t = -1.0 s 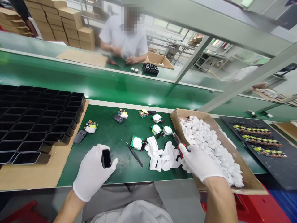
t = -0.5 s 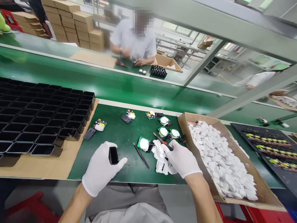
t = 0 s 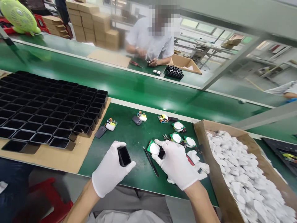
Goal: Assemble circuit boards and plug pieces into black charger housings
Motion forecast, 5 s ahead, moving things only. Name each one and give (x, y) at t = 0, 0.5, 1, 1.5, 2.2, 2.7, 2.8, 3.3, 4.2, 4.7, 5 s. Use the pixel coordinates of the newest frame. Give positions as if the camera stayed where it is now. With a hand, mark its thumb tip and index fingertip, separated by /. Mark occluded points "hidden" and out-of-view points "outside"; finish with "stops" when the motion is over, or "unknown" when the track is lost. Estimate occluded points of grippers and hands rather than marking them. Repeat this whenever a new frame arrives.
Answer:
black charger housing: (124, 156) (106, 148) (96, 147) (91, 146) stops
black charger housing: hidden hidden hidden hidden (109, 121) (125, 146) (123, 143) (137, 183) (139, 193) (135, 194) (134, 193)
pair of black charger housings: hidden hidden hidden hidden (112, 113) (125, 131) stops
circuit board with wired plug piece: (110, 125) (111, 123) (126, 114) (137, 128) (156, 128) (162, 127) (163, 129) (160, 148) (154, 191) (151, 191) (148, 190)
green circuit board with white pad: (154, 149) (151, 140) (147, 133) stops
left hand: (129, 160)/(124, 145) (119, 149)/(110, 136) (105, 150)/(96, 133) (81, 126)/(86, 120) (109, 129)/(111, 120) (126, 142)/(120, 130) (129, 144)/(115, 131) (141, 189)/(131, 162) (149, 196)/(143, 168) (148, 200)/(141, 168) (148, 202)/(137, 167)
right hand: (157, 151)/(156, 142) (119, 127)/(106, 123) (117, 117)/(119, 114) (138, 124)/(135, 118) (167, 123)/(153, 114) (177, 126)/(157, 114) (177, 131)/(156, 117) unknown

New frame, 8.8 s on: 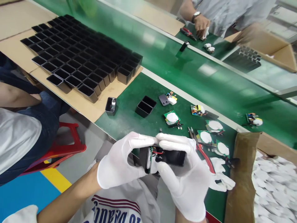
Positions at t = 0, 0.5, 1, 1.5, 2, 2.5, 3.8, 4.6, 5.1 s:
black charger housing: (146, 159) (150, 156) (149, 146) (150, 139) (147, 140) (145, 141) (148, 141) stops
circuit board with wired plug piece: (151, 160) (152, 156) (150, 146) (151, 140) stops
left hand: (153, 165)/(157, 143) (154, 161)/(156, 139) (152, 154)/(150, 132) (143, 146)/(144, 129) (152, 144)/(146, 130) (152, 145)/(148, 135) (148, 138)/(148, 133) (147, 139)/(148, 137) (144, 138)/(148, 134)
right hand: (155, 156)/(159, 146) (159, 155)/(160, 135) (143, 156)/(151, 148) (151, 143)/(150, 134) (155, 132)/(162, 125) (162, 147)/(153, 141) (152, 141)/(151, 138) (153, 144)/(152, 140) (152, 146)/(151, 139)

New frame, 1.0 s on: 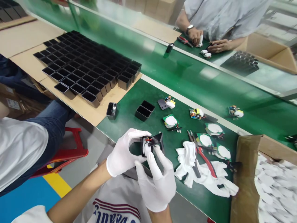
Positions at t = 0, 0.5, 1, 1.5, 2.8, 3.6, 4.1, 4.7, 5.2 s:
circuit board with wired plug piece: (148, 147) (150, 142) (148, 142) (148, 142) (149, 140) (149, 142) (150, 141) (148, 144) (149, 149)
left hand: (150, 156)/(148, 134) (143, 149)/(143, 132) (151, 146)/(145, 133) (151, 148)/(147, 138) (147, 140)/(147, 136) (146, 142)/(147, 139) (143, 141)/(147, 137) (146, 143)/(147, 143) (145, 148)/(145, 142)
right hand: (142, 158)/(148, 149) (149, 146)/(148, 137) (152, 135)/(160, 128) (159, 149)/(151, 143) (150, 144)/(149, 140) (151, 147)/(150, 142) (151, 148)/(150, 141) (152, 152)/(150, 142) (150, 152)/(150, 144)

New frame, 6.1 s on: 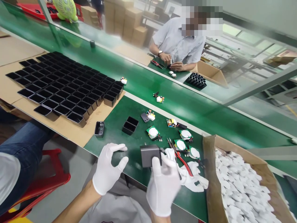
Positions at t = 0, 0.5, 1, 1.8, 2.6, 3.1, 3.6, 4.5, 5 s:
black charger housing: (150, 156) (134, 156) (141, 151) (188, 158) (137, 154) (137, 147) (153, 110) (132, 84) (132, 84)
circuit board with wired plug piece: (145, 156) (137, 155) (143, 151) hidden (138, 152) hidden hidden hidden hidden
circuit board with wired plug piece: (160, 98) (160, 98) (160, 98) hidden (117, 144) (108, 133) (108, 133) (108, 133) (121, 135)
left hand: (123, 154)/(124, 147) (122, 151)/(123, 146) (131, 140)/(131, 136) (152, 92)/(150, 87) (117, 151)/(124, 147) (138, 157)/(132, 135) (154, 120)/(149, 103) (104, 137)/(97, 119) (107, 138)/(105, 122)
right hand: (155, 160)/(163, 154) (134, 156)/(136, 151) (140, 157)/(140, 151) (172, 170)/(171, 154) (136, 153)/(137, 151) (147, 146)/(134, 146) (162, 105)/(152, 109) (129, 128)/(135, 133) (122, 142)/(124, 139)

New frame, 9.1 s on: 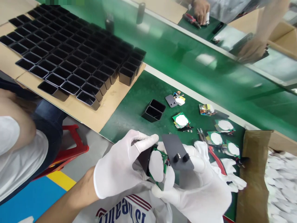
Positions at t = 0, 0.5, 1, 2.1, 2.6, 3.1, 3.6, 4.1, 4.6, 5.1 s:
black charger housing: (145, 159) (144, 160) (144, 161) (155, 156) (156, 155) (180, 161) (170, 153) (157, 150) (156, 151) (154, 149)
circuit board with wired plug piece: (158, 167) (157, 166) (155, 164) (157, 156) (158, 152) (174, 138) (183, 144) (158, 148) (157, 149) (156, 149)
left hand: (152, 179)/(158, 136) (149, 170)/(158, 136) (148, 166)/(158, 136) (165, 167)/(154, 143) (154, 154)/(155, 144) (172, 176)/(165, 151) (141, 151)/(138, 133) (149, 151)/(151, 138) (151, 148)/(146, 142) (152, 155)/(151, 142)
right hand: (150, 170)/(165, 163) (143, 176)/(163, 158) (146, 172)/(160, 158) (158, 167)/(167, 157) (154, 162)/(159, 155) (180, 160)/(172, 152) (171, 161)/(180, 157) (157, 153)/(168, 146) (158, 154)/(164, 149) (164, 151)/(158, 128)

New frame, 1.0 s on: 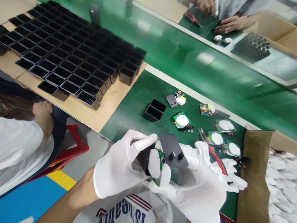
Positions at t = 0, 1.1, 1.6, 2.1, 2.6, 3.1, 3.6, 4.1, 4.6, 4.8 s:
black charger housing: (144, 160) (155, 156) (156, 155) (180, 161) (170, 153) (157, 150) (156, 151) (154, 149) (153, 155) (154, 155)
circuit board with wired plug piece: (155, 164) (157, 156) (158, 152) (174, 138) (183, 144) (159, 148) (158, 149) (156, 149) (157, 155) (160, 152)
left hand: (148, 166)/(158, 136) (165, 167)/(154, 143) (154, 154)/(155, 144) (172, 175)/(165, 151) (141, 151)/(138, 133) (149, 151)/(152, 138) (152, 148)/(146, 142) (152, 155)/(151, 142) (152, 160)/(154, 145) (155, 155)/(153, 145)
right hand: (146, 172)/(160, 158) (158, 167)/(167, 157) (154, 162)/(159, 155) (180, 160)/(172, 152) (171, 161)/(180, 156) (157, 153)/(168, 146) (158, 154)/(164, 149) (164, 151)/(159, 128) (153, 149)/(160, 135) (159, 151)/(162, 152)

